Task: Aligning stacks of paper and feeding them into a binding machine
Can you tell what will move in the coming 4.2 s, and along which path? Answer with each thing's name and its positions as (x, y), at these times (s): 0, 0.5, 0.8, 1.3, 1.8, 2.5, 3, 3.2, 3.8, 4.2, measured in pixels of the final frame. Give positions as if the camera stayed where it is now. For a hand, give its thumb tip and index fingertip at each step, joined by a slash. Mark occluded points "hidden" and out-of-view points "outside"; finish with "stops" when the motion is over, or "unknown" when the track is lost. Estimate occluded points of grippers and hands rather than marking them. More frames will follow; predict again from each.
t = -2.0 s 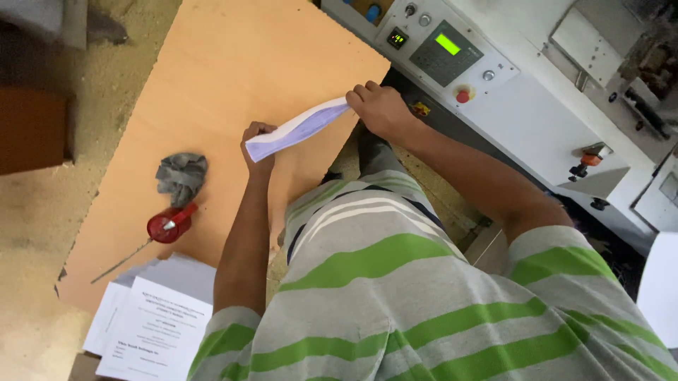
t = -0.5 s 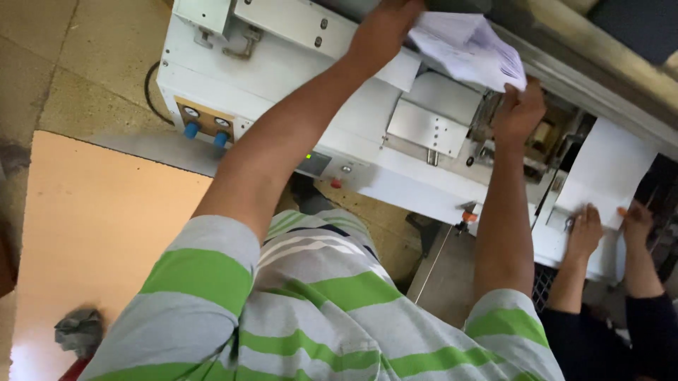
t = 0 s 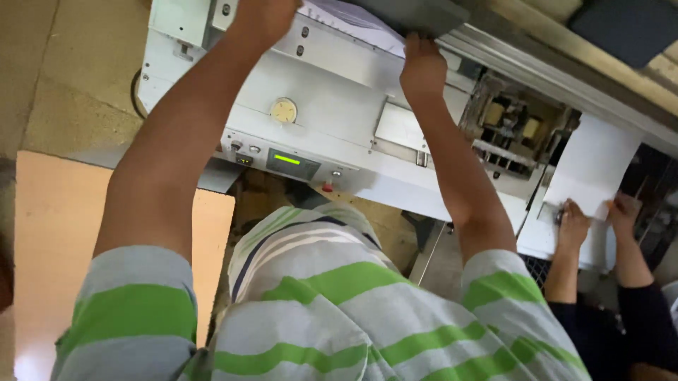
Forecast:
stack of printed white pages: (355, 23) (379, 39) (337, 40) outside hidden hidden hidden hidden hidden hidden
stack of printed white pages: outside outside outside outside outside outside (21, 379) (116, 281) (174, 244) (186, 270)
right hand: (409, 50)/(410, 42) (416, 65)/(403, 44) (380, 57)/(372, 38) (359, 27)/(353, 7) (318, 89)/(326, 77) (162, 337)/(157, 328) (90, 376)/(67, 369) (171, 288)/(175, 276) (211, 258)/(213, 250) (198, 277)/(204, 263)

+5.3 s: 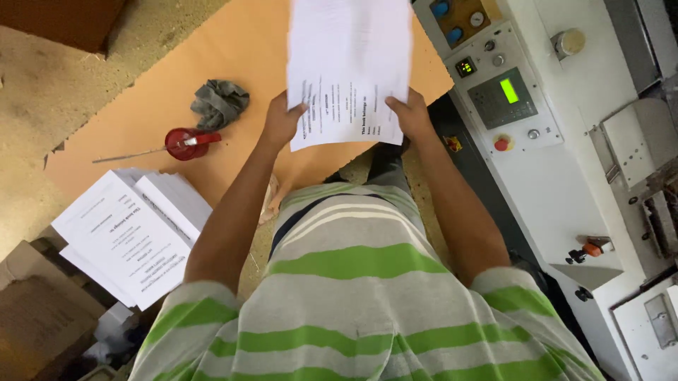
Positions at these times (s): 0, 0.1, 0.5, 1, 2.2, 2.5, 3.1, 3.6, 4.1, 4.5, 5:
stack of printed white pages: (349, 69) (351, 65) (353, 82) (358, 71) (361, 110) (355, 111) (360, 104) (540, 64) outside outside outside
left hand: (308, 106)/(307, 93) (303, 116)/(297, 97) (311, 96)/(288, 70) (315, 118)/(301, 94) (319, 125)/(313, 116) (319, 121)/(317, 114) (317, 115)/(317, 110) (427, 72)/(424, 61) outside outside outside
right hand: (380, 99)/(384, 92) (391, 108)/(399, 92) (386, 90)/(405, 70) (400, 113)/(409, 100) (393, 116)/(408, 109) (409, 111)/(412, 106) (412, 108)/(407, 103) (541, 102)/(534, 99) outside outside outside

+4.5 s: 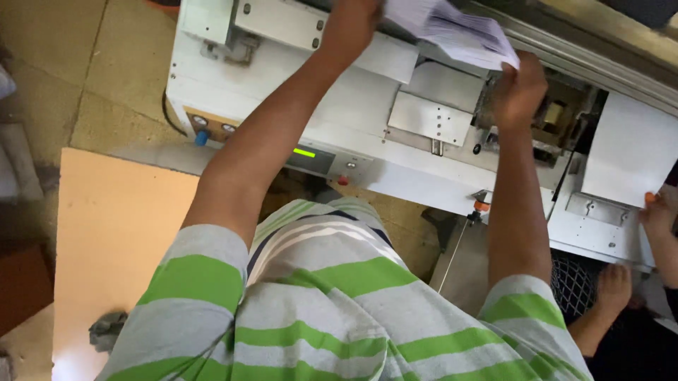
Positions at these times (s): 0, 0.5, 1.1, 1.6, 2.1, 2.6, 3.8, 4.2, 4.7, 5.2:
stack of printed white pages: (453, 30) (364, 18) (340, 11) (346, 17) (358, 17) (336, 11) hidden hidden hidden hidden
stack of printed white pages: outside outside outside outside outside outside outside outside outside (185, 251)
left hand: (369, 14)/(371, 17) outside (312, 62)/(316, 54) (289, 170)/(292, 163) (289, 170)/(290, 163) (301, 174)/(304, 168) outside outside outside (174, 297)/(172, 293)
right hand: (508, 64)/(509, 71) (425, 45)/(422, 37) (411, 47)/(411, 35) (416, 57)/(408, 37) (435, 55)/(424, 40) (409, 51)/(397, 38) unknown

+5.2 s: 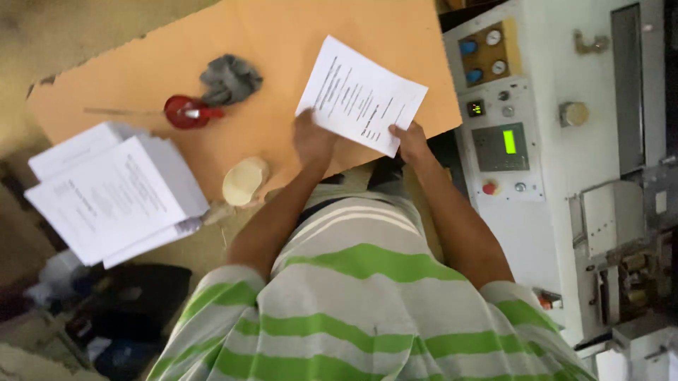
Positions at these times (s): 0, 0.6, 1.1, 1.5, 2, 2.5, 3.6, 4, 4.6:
stack of printed white pages: (362, 97) (374, 117) (381, 106) (377, 91) (368, 115) (391, 69) (375, 119) (378, 116) (379, 122)
left hand: (333, 119)/(320, 113) (342, 142)/(330, 129) (328, 131)/(324, 127) (336, 100)/(334, 94) (325, 109)/(311, 72) (336, 109)/(332, 101) (330, 123)/(325, 98) (335, 115)/(326, 106) (331, 125)/(328, 115)
right hand: (385, 125)/(393, 116) (392, 146)/(405, 144) (413, 138)/(418, 133) (409, 118)/(413, 112) (405, 118)/(430, 101) (420, 120)/(430, 106) (409, 134)/(425, 120) (407, 132)/(423, 126) (411, 134)/(428, 127)

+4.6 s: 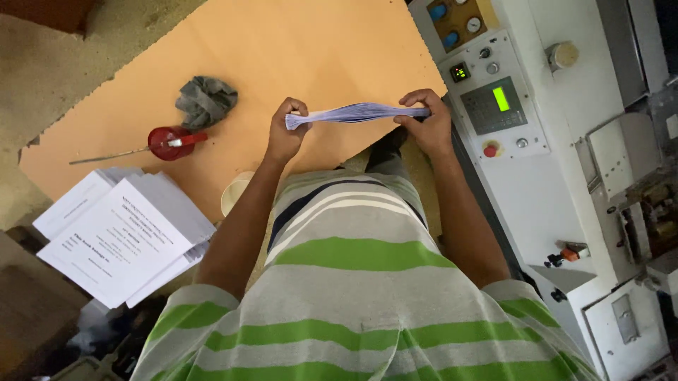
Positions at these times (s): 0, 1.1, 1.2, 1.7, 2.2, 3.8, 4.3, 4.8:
stack of printed white pages: (357, 112) (335, 109) (346, 104) (571, 76) outside outside hidden hidden
stack of printed white pages: (117, 242) (117, 242) (117, 242) (117, 242) (117, 242) (117, 242) (117, 242) (149, 235)
left hand: (312, 124)/(306, 115) (312, 118)/(308, 112) (317, 113)/(309, 112) (544, 42)/(544, 30) outside (521, 104)/(513, 100) (253, 118)/(264, 112) (151, 218)/(128, 191)
right hand: (391, 117)/(406, 106) (406, 111)/(404, 105) (422, 109)/(420, 104) (600, 122)/(601, 115) outside (662, 36)/(677, 24) unknown

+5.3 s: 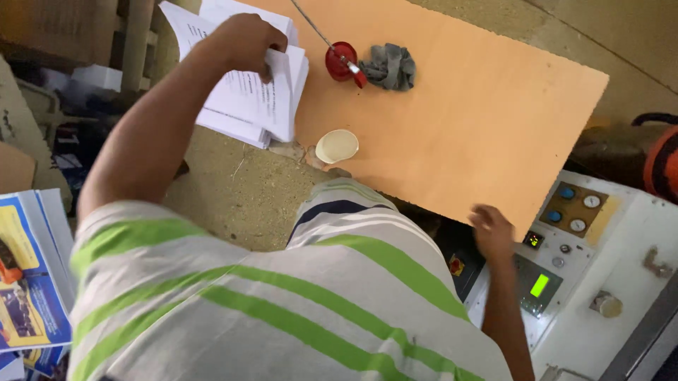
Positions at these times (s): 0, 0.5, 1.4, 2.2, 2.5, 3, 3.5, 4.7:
stack of printed white pages: (238, 83) (499, 116) (471, 142) (463, 174) (459, 157) (478, 164) (456, 153) (454, 183)
left hand: (262, 83)/(275, 56) (464, 99)/(440, 76) (430, 136)/(426, 131) (429, 148)/(450, 119) (435, 128)/(445, 103) (432, 149)/(441, 131) (436, 143)/(449, 127) (440, 159)/(443, 149)
right hand: (472, 216)/(474, 209) (493, 161)/(513, 153) (492, 202)/(492, 197) (486, 212)/(505, 206) (483, 190)/(503, 193) (488, 213)/(514, 212) (475, 184)/(484, 179) (483, 208)/(499, 217)

